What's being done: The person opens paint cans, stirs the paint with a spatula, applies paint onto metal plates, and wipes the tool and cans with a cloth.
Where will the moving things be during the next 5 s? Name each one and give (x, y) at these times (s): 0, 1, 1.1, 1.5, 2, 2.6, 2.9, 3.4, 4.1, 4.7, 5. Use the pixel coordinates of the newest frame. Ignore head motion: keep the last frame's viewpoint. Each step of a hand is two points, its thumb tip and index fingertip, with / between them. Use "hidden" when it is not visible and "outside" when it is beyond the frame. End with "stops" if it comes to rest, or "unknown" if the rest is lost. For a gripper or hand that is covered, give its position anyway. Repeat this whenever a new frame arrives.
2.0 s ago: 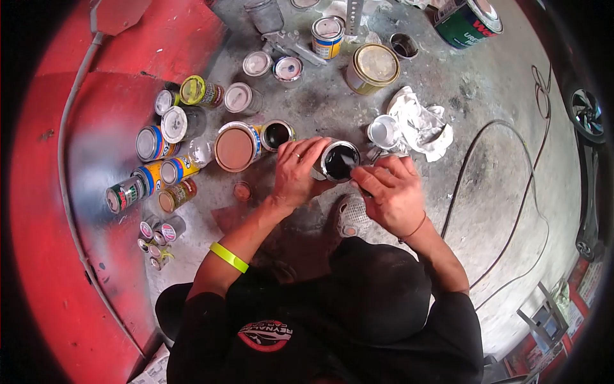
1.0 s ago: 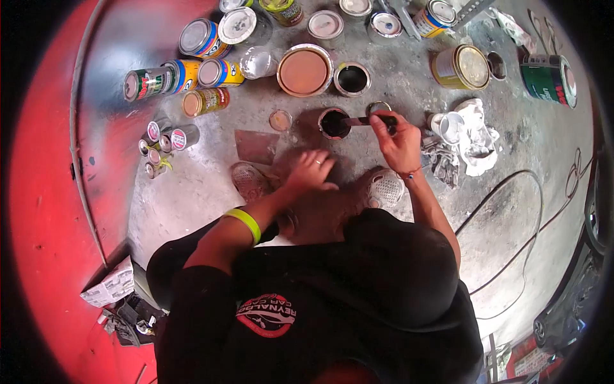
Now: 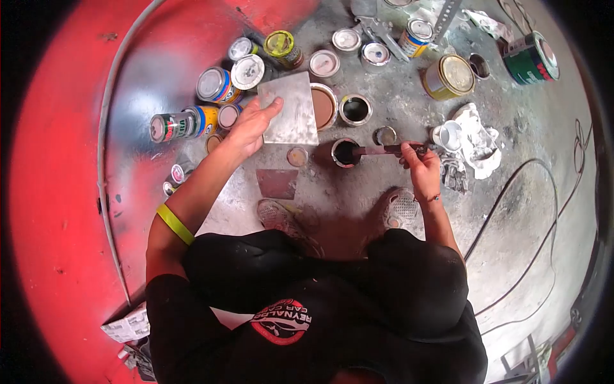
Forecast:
black-handled spatula: (389, 150) (385, 144) (386, 142) (417, 135) (460, 100) (466, 67) (457, 65) stops
large square metal plate: (289, 109) (318, 112) (317, 109) (295, 104) (284, 95) (285, 92) (285, 90) (233, 80) (169, 129) (169, 130) (166, 134)
small rectangular metal plate: (277, 183) (277, 183) (277, 183) (277, 183) (277, 183) (277, 183) (277, 183) (277, 183) (277, 183) (264, 184) (259, 181)
left hand: (282, 98)/(284, 94) (308, 96)/(316, 92) (305, 95)/(313, 90) (285, 89)/(291, 84) (267, 85)/(270, 76) (269, 83)/(273, 74) (268, 81)/(271, 73) (212, 68)/(222, 61) (163, 135)/(164, 125) (164, 137)/(164, 126) (161, 142)/(161, 131)
right hand: (404, 144)/(399, 145) (417, 140)/(410, 135) (420, 137)/(410, 134) (448, 135)/(441, 131) (456, 130)/(459, 115) (468, 86)/(469, 80) (457, 84)/(466, 80) (342, 174)/(342, 166) (271, 178)/(264, 162) (265, 183)/(262, 169) (262, 179)/(258, 165)

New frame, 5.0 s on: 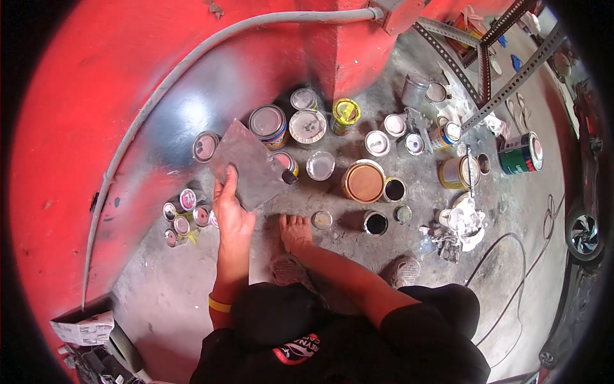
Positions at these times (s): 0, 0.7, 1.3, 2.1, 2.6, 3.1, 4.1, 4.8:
large square metal plate: (248, 165) (214, 164) (247, 159) (366, 123) (393, 137) (395, 141) (383, 134) (389, 137)
small rectangular metal plate: (276, 231) (420, 206) (471, 274) (494, 237) (448, 175) (444, 176) (436, 168) (441, 164)
left hand: (229, 168)/(226, 155) (191, 177)/(194, 160) (222, 159)/(230, 148) (360, 118)/(348, 101) (385, 136)/(378, 108) (387, 134)/(384, 114) (378, 130)/(371, 109) (385, 137)/(380, 114)
right hand: (286, 232)/(284, 217) (441, 214)/(424, 182) (479, 298)/(488, 268) (501, 248)/(502, 230) (453, 227)/(451, 193) (447, 226)/(441, 191) (444, 223)/(435, 190) (442, 222)/(436, 185)

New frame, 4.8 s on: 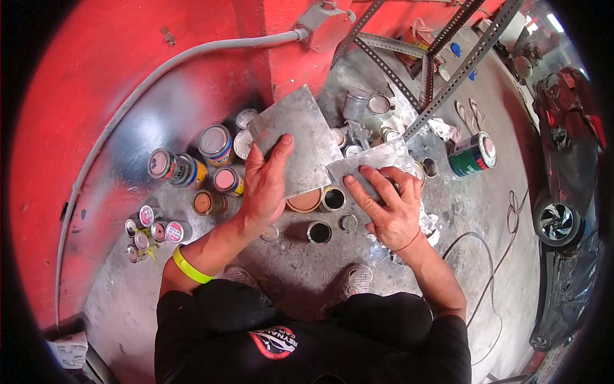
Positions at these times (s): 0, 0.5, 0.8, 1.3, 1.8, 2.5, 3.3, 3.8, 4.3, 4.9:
large square metal plate: (295, 140) (290, 137) (295, 140) (290, 139) (296, 134) (303, 142) (284, 134) (305, 143) (311, 153) (359, 154)
small rectangular metal plate: (368, 166) (380, 178) (369, 166) (363, 166) (390, 183) (374, 169) (383, 201) (387, 212) (462, 255) (426, 257)
left hand: (290, 140)/(286, 121) (276, 134)/(276, 118) (289, 140)/(287, 122) (283, 135)/(285, 118) (283, 137)/(280, 116) (294, 144)/(296, 124) (265, 134)/(263, 116) (292, 147)/(287, 124) (288, 144)/(281, 129) (340, 143)/(333, 128)
right hand: (366, 218)/(348, 180) (375, 231)/(361, 192) (371, 215)/(349, 183) (364, 215)/(342, 183) (384, 228)/(370, 198) (367, 220)/(353, 189) (379, 240)/(365, 214) (392, 210)/(388, 200) (463, 253)/(466, 246) (415, 256)/(419, 247)

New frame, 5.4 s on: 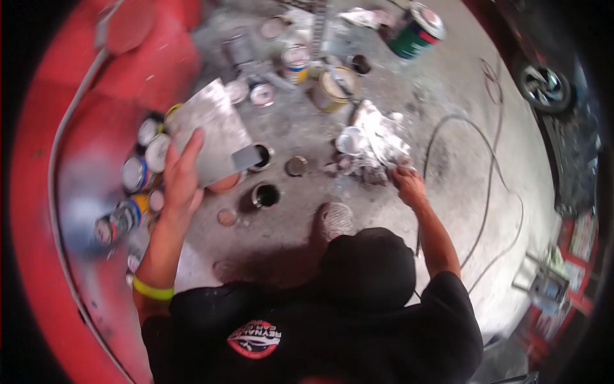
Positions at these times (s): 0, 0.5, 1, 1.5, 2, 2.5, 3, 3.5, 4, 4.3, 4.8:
black-handled spatula: (340, 84) (340, 84) (336, 80) (340, 78) (396, 88) (428, 121) (414, 145) (396, 145) (404, 147) (399, 149) (377, 141)
large square metal plate: (211, 132) (165, 148) (223, 223) (209, 182) (222, 169) stops
translucent plastic cup: (350, 141) (350, 141) (350, 141) (350, 141) (350, 141) (350, 141) (360, 139) (300, 106) stops
left hand: (194, 133)/(193, 117) (152, 143)/(158, 129) (218, 209)/(224, 203) (193, 164)/(197, 159) (211, 157)/(204, 150) (337, 187)/(341, 179) (366, 154)/(352, 124) (318, 112)/(285, 97) (367, 161)/(351, 140) (359, 120)/(348, 111) (357, 128)/(362, 131)
right hand: (401, 186)/(394, 170) (381, 162)/(382, 155) (353, 97)/(360, 94) (353, 96)/(357, 94) (400, 108)/(394, 109) (422, 138)/(420, 137) (407, 158)/(409, 162) (397, 162)/(394, 164) (403, 166)/(400, 169) (401, 168)/(397, 171) (380, 156)/(379, 159)

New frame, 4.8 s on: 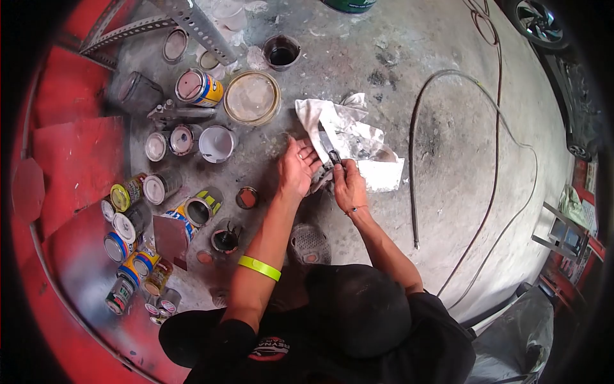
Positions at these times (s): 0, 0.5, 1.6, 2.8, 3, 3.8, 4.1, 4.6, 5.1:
small can of black paint: (225, 239) (225, 239) (225, 239) (225, 239) (225, 239) (225, 239) (224, 237) (245, 221) (262, 165)
black-handled spatula: (329, 147) (324, 168) (364, 134) (314, 159) (317, 151) (306, 146) (301, 144) (326, 139) (369, 132)
small round can lid: (247, 197) (247, 197) (247, 197) (260, 218) (262, 223) (215, 246) (222, 236) (243, 219) (260, 162)
white cloth: (345, 128) (339, 130) (323, 127) stops
left hand: (299, 138)/(310, 137) (319, 145)/(327, 146) (303, 182)/(270, 162) (260, 202)/(256, 187) (273, 234)/(264, 220) (228, 255)/(207, 248) (239, 246)/(225, 227) (260, 231)/(244, 209) (285, 181)/(263, 152)
right hand: (338, 166)/(340, 166) (327, 179)/(331, 182) (357, 166)/(351, 162) (308, 181)/(308, 181) (310, 177)/(311, 175) (299, 173)/(298, 173) (295, 172)/(295, 172) (315, 166)/(313, 168) (350, 158)/(350, 154)

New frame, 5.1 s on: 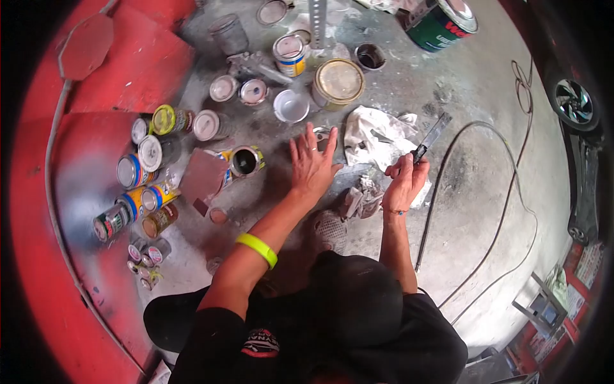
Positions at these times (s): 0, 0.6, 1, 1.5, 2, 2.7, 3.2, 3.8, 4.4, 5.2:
black-handled spatula: (429, 140) (431, 141) (435, 140) (442, 145) (399, 136) (274, 172) (245, 168) (242, 160) stops
large square metal plate: (203, 179) (203, 179) (203, 179) (203, 179) (203, 179) (201, 178) (163, 195) (166, 203) (157, 203) (169, 199)
white cloth: (380, 136) (388, 134) (388, 136) (395, 149) (370, 150) stops
left hand: (338, 163)/(333, 129) (366, 139)/(367, 131) (389, 145)/(373, 140) (369, 133)/(370, 129) (271, 197)/(277, 187) (190, 167)/(181, 151) (137, 184)/(145, 173) (142, 191)/(150, 179) (142, 196)/(150, 179) (149, 191)/(153, 173)
right hand: (409, 155)/(407, 154) (412, 144)/(413, 142) (416, 144)/(415, 144) (422, 148)/(421, 148) (402, 144)/(403, 134) (287, 183)/(291, 171) (257, 170)/(256, 157) (240, 165)/(239, 155) stops

